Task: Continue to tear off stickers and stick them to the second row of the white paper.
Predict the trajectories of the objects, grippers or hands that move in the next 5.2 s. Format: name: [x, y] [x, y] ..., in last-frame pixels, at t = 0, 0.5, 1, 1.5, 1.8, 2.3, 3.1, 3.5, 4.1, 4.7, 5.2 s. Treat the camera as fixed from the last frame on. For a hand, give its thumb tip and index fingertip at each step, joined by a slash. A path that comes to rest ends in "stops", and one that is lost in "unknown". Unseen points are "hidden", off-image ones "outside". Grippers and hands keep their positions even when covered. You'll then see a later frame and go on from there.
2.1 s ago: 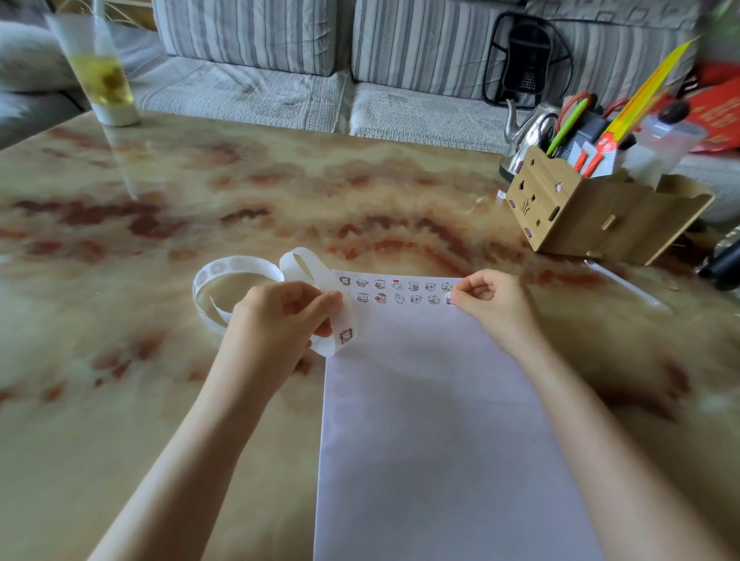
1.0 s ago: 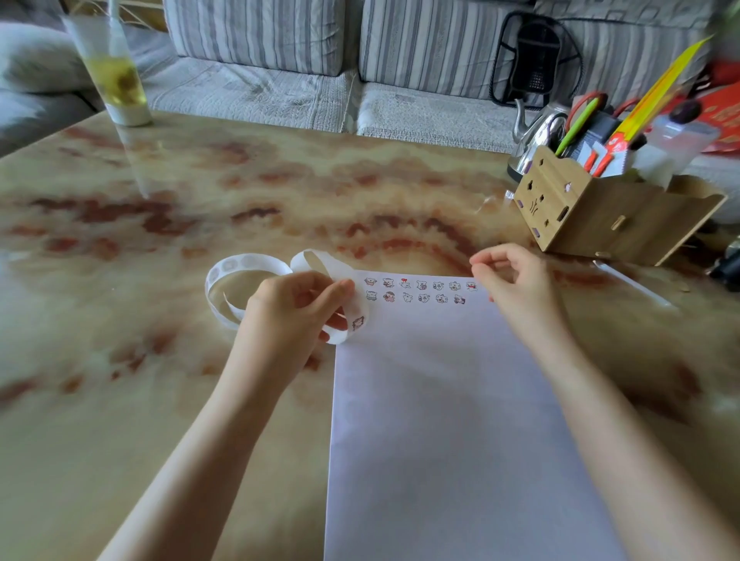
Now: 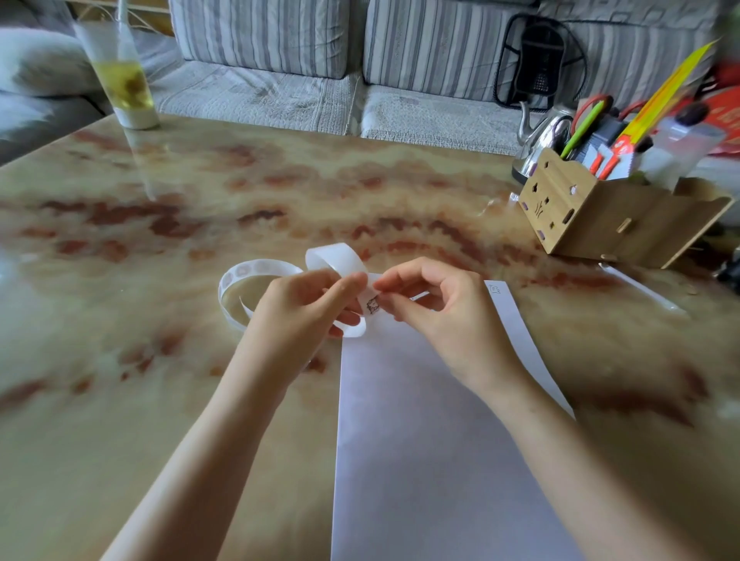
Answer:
small round cartoon sticker: [372, 305] [371, 302] [370, 306] [434, 275] [500, 290] [484, 300] stops
left hand: [361, 270]/[367, 299] [366, 281]/[372, 297] [358, 280]/[370, 302] [342, 276]/[354, 298] [344, 280]/[354, 304] [343, 280]/[350, 308] [346, 281]/[353, 307] stops
right hand: [377, 294]/[374, 285] [376, 293]/[370, 286] [373, 298]/[376, 297] [437, 272]/[440, 271] [507, 287]/[505, 289] [489, 292]/[489, 293] [483, 296]/[486, 296] [483, 294]/[485, 295] [480, 296]/[487, 298] [482, 299]/[491, 289] [487, 293]/[488, 288]

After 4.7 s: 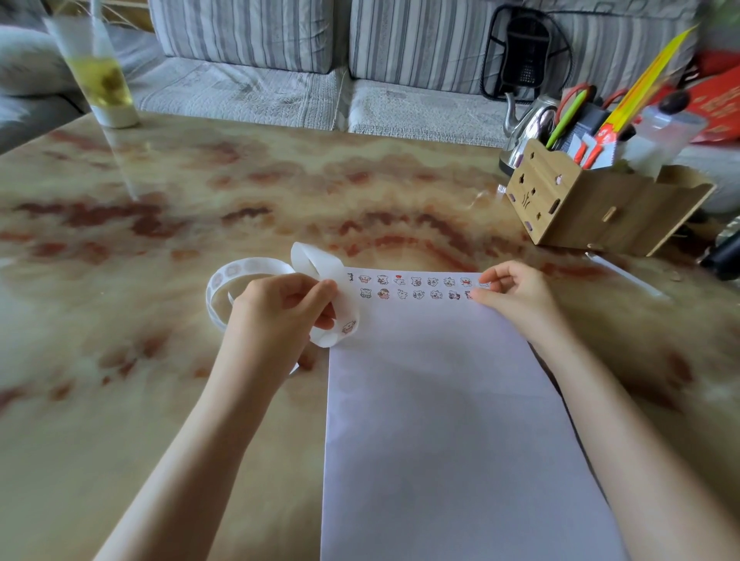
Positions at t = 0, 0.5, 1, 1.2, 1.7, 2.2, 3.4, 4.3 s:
small round cartoon sticker: [348, 326] [350, 326] [348, 325] [350, 315] [349, 299] [353, 298] [352, 297] [495, 286]
left hand: [330, 276]/[338, 304] [331, 275]/[342, 301] [331, 273]/[342, 299] [330, 269]/[343, 294] [317, 254]/[336, 272] [338, 268]/[352, 288] [335, 274]/[343, 298] [332, 279]/[340, 304]
right hand: [470, 292]/[479, 281] [475, 285]/[476, 281] [480, 286]/[481, 280] [495, 258]/[492, 253] [356, 299]/[357, 290] [360, 288]/[359, 282] [359, 291]/[359, 293] [499, 281]/[498, 281]

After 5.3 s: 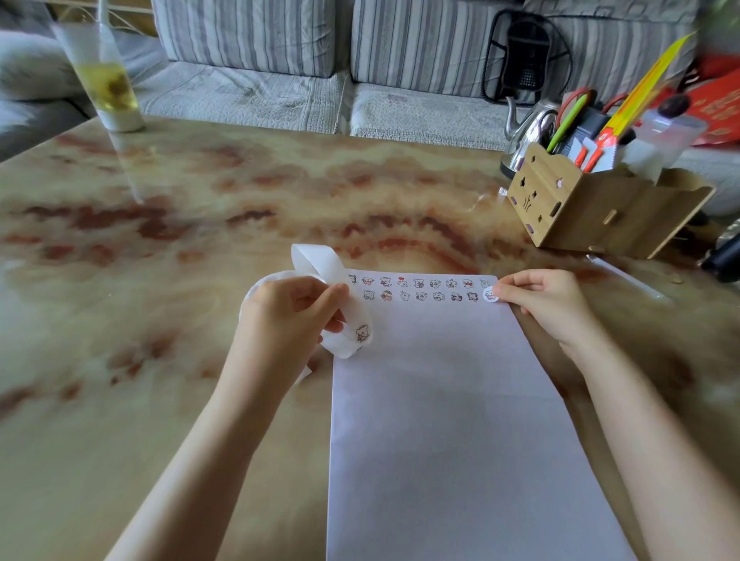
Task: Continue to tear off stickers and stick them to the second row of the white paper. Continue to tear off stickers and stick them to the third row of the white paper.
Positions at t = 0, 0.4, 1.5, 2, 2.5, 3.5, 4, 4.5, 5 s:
white sticker backing strip: [343, 280] [343, 280] [344, 281] [343, 281] [342, 281] [329, 291] [322, 294] [307, 315] [310, 303]
small round cartoon sticker: [362, 333] [363, 332] [363, 335] [363, 335] [362, 334] [340, 312] [328, 292] [313, 292] [315, 289]
small round cartoon sticker with red mark: hidden hidden hidden hidden hidden hidden [333, 317] [317, 314] [314, 311]
left hand: [337, 282]/[345, 307] [337, 282]/[345, 308] [339, 283]/[347, 305] [338, 284]/[346, 307] [336, 285]/[344, 308] [309, 265]/[325, 285] [311, 252]/[323, 281] [304, 271]/[311, 285] [290, 274]/[302, 289]
right hand: [493, 289]/[495, 286] [493, 290]/[494, 289] [489, 296]/[494, 291] [489, 295]/[496, 284] [491, 292]/[496, 285] [378, 276]/[373, 272] [332, 284]/[329, 277] [319, 284]/[316, 281] [321, 279]/[322, 285]

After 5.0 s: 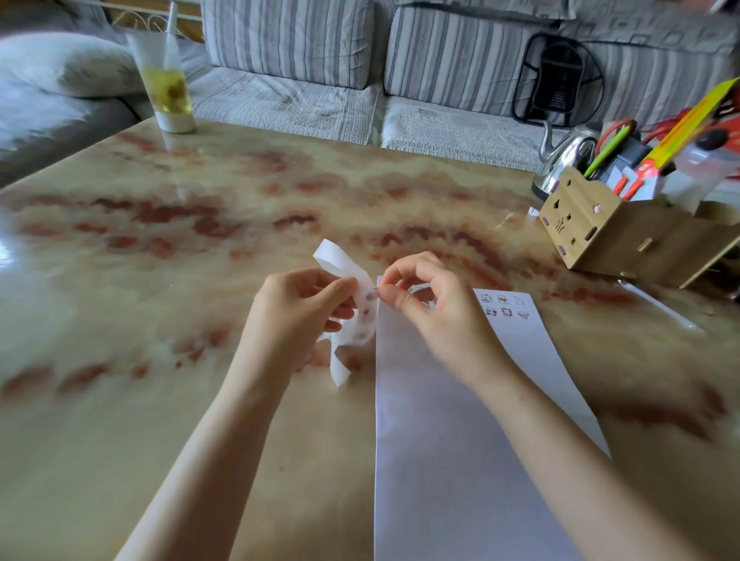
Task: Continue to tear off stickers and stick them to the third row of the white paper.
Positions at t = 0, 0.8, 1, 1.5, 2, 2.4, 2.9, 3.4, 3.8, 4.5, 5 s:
small round cartoon sticker: [372, 294] [392, 312] stops
small round cartoon sticker with red mark: [365, 315] [362, 328] [362, 327] [361, 327] [362, 327] [362, 329] [364, 325] [362, 307] [363, 304] [367, 306] [420, 305]
small round cartoon sticker: [365, 342] [361, 348] [361, 348] [360, 347] [361, 347] [361, 349] [361, 344] [360, 327] stops
right hand: [376, 286]/[379, 291] [397, 307]/[396, 310] [395, 308]/[394, 311] [393, 309]/[392, 309] [390, 311]/[398, 301] [388, 307]/[402, 300] [396, 300]/[397, 302] [363, 302]/[369, 291] [367, 295]/[365, 290] [370, 301]/[374, 303] [425, 301]/[426, 301]

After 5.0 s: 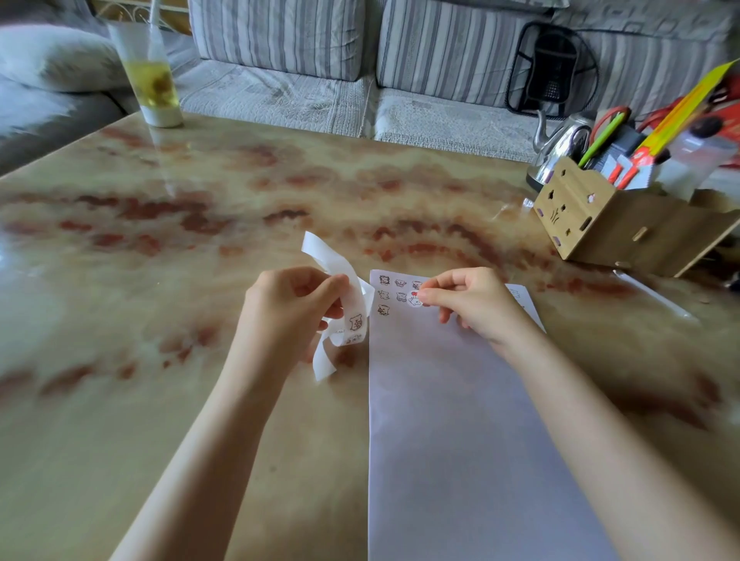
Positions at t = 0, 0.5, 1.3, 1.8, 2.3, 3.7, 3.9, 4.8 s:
small round cartoon sticker with red mark: [414, 298] [403, 308] [403, 310] [401, 311] [401, 312] hidden hidden hidden
small round cartoon sticker: [355, 323] [353, 322] [353, 321] [353, 320] [354, 322] [357, 296] [357, 298] [359, 302]
left hand: [337, 276]/[349, 289] [337, 274]/[347, 289] [337, 275]/[349, 291] [339, 274]/[349, 290] [338, 276]/[347, 290] [348, 273]/[351, 284] [349, 276]/[354, 287] [352, 280]/[359, 293]
right hand: [418, 294]/[420, 295] [404, 303]/[407, 303] [400, 306]/[404, 307] [400, 308]/[405, 308] [399, 298]/[414, 295] [361, 288]/[358, 283] [361, 289]/[360, 285] [363, 295]/[365, 294]

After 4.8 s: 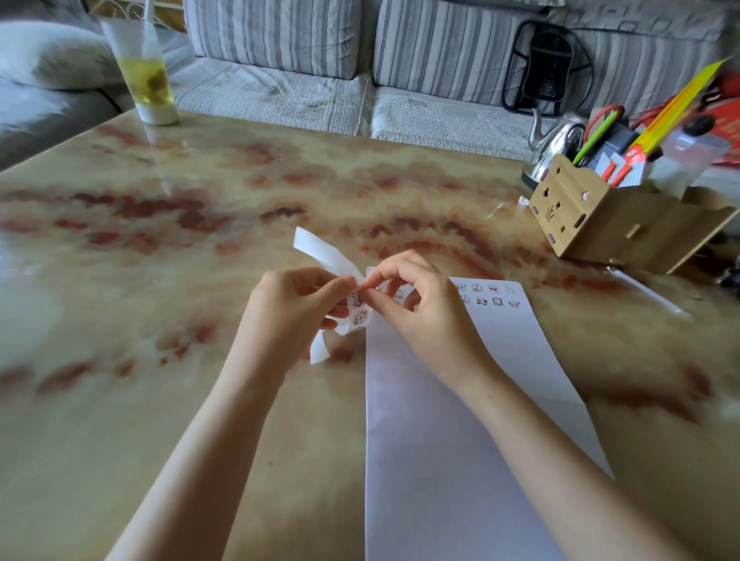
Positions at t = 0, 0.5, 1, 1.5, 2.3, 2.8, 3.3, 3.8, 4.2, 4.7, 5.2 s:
white sticker backing strip: [355, 308] [351, 296] [353, 297] [352, 296] [353, 297] [353, 296] [353, 296] [354, 293] [353, 286] [355, 292] [357, 296]
small round cartoon sticker: [356, 298] [429, 281] [416, 306] [416, 308] [415, 310] [416, 309] [416, 309] [415, 311] hidden hidden hidden
left hand: [349, 277]/[356, 290] [334, 275]/[347, 290] [337, 275]/[348, 290] [338, 275]/[350, 288] [337, 276]/[349, 288] [337, 277]/[349, 289] [336, 276]/[350, 289] [337, 273]/[349, 285] [337, 261]/[347, 274] [350, 266]/[357, 284] [350, 272]/[358, 287]
right hand: [360, 292]/[362, 290] [435, 279]/[434, 281] [422, 302]/[420, 302] [421, 307]/[421, 304] [419, 305]/[419, 304] [411, 301]/[427, 293] [414, 301]/[409, 291] [413, 293]/[409, 289] [365, 293]/[366, 282] [361, 282]/[360, 276] [365, 288]/[365, 292]

